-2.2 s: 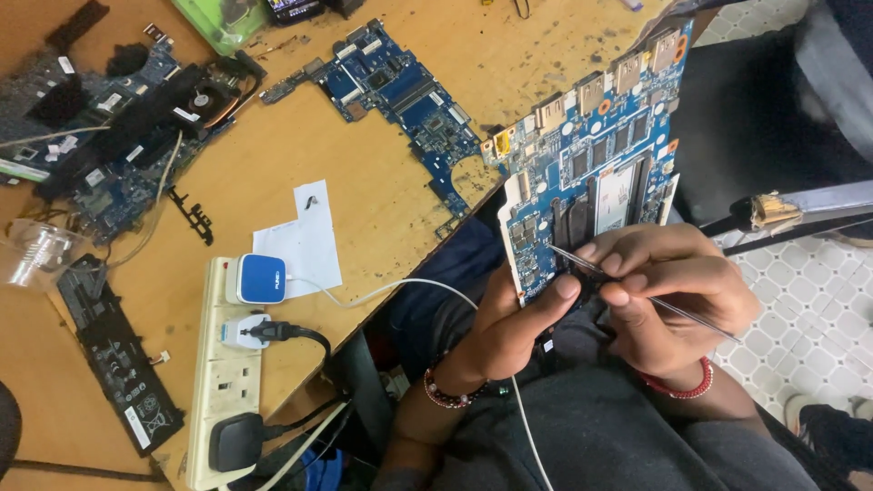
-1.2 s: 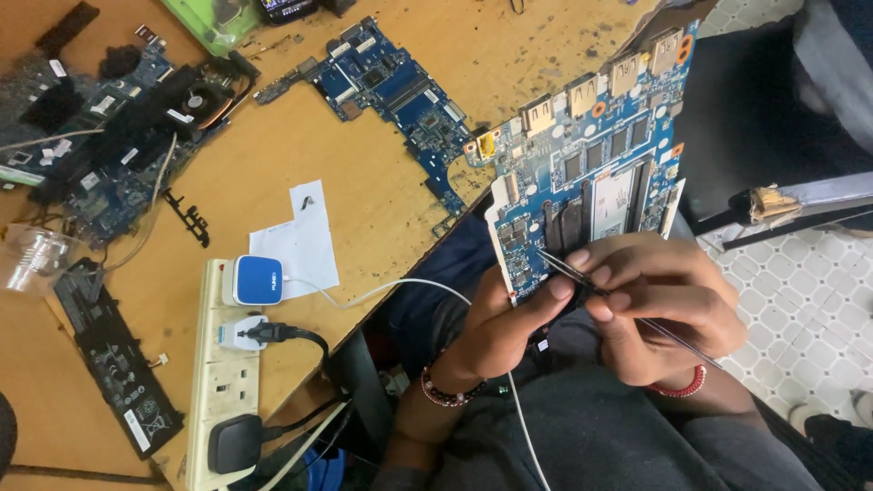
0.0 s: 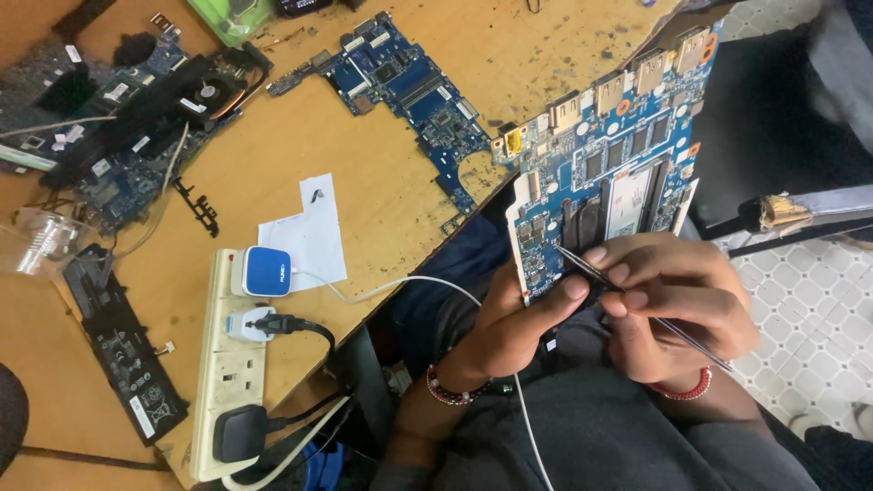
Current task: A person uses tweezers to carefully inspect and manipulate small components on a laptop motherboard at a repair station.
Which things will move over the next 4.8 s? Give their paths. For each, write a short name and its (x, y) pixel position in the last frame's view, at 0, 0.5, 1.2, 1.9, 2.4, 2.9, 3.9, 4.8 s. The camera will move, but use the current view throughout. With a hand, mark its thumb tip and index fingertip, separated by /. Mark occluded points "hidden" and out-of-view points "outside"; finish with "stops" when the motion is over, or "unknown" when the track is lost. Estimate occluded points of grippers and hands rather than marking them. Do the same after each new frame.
metal tweezers: (641, 307) (647, 302) (640, 306) (621, 319) stops
right hand: (613, 300)/(633, 303) (615, 294)/(641, 297) (607, 295)/(633, 302) (587, 298)/(609, 318) (593, 304)/(612, 318) (603, 312)/(615, 315) (599, 302)/(614, 311) (595, 312)/(617, 325)

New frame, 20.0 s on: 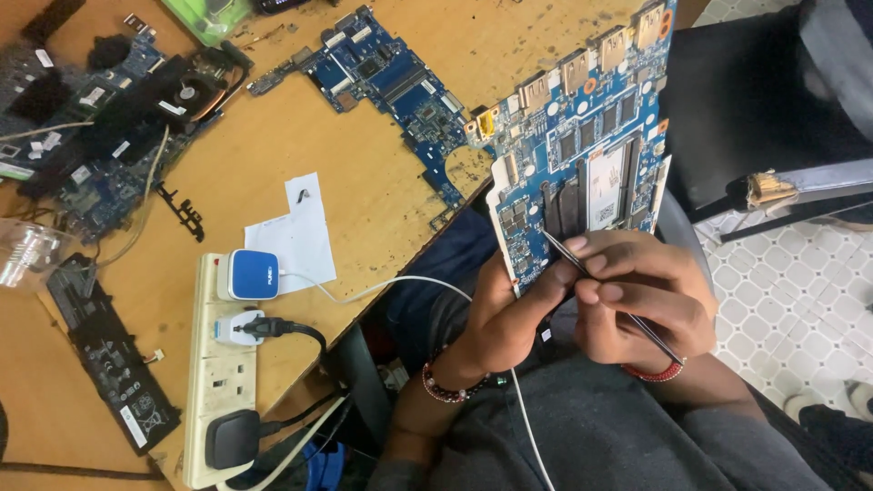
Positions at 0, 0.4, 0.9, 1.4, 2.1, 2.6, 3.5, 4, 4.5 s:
blue laptop motherboard with black heat pipe: (585, 177) (582, 177) (589, 181) (588, 182) (587, 182) (588, 182) (602, 186) (529, 187) (536, 210)
metal tweezers: (612, 297) (601, 303) (611, 301) (609, 301) (609, 301) (612, 301) (635, 313) (641, 296) (687, 266)
left hand: (569, 272)/(580, 228) (558, 273)/(574, 242) (569, 274)/(585, 236) (567, 275)/(584, 238) (567, 275)/(577, 231) (569, 276)/(583, 230) (577, 282)/(589, 231) (534, 274)/(522, 233) (582, 302)/(570, 233)
right hand: (585, 287)/(607, 290) (567, 295)/(591, 301) (590, 297)/(609, 301) (589, 295)/(608, 299) (590, 297)/(604, 296) (590, 295)/(610, 298) (602, 313)/(631, 306) (593, 269)/(609, 268) (634, 251)/(657, 244)

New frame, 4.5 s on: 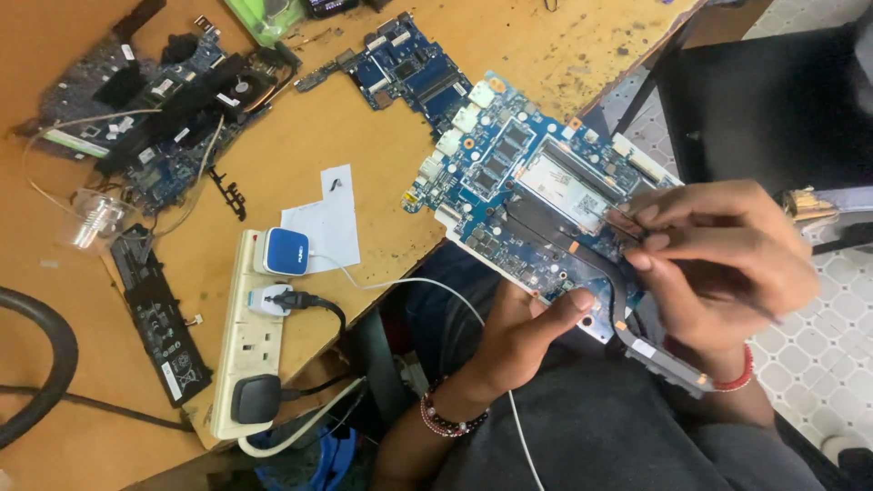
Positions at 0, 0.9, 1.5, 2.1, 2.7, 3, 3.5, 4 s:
blue laptop motherboard with black heat pipe: (548, 207) (497, 223) (481, 230) (472, 227) (471, 226) (472, 230) (484, 228) (479, 229)
metal tweezers: (686, 265) (629, 320) (593, 323) (604, 307) (603, 318) (602, 321) (587, 324) (615, 325)
left hand: (586, 296)/(581, 233) (582, 285)/(535, 329) (576, 299)/(598, 288) (560, 289)/(575, 269) (559, 291)/(569, 275) (557, 285)/(564, 277) (568, 295)/(575, 288) (566, 288)/(563, 300)
right hand: (637, 248)/(659, 242) (596, 316)/(615, 301) (567, 317)/(578, 303) (554, 299)/(573, 284) (556, 316)/(570, 305) (556, 316)/(568, 306) (540, 320)/(554, 301) (573, 319)/(587, 314)

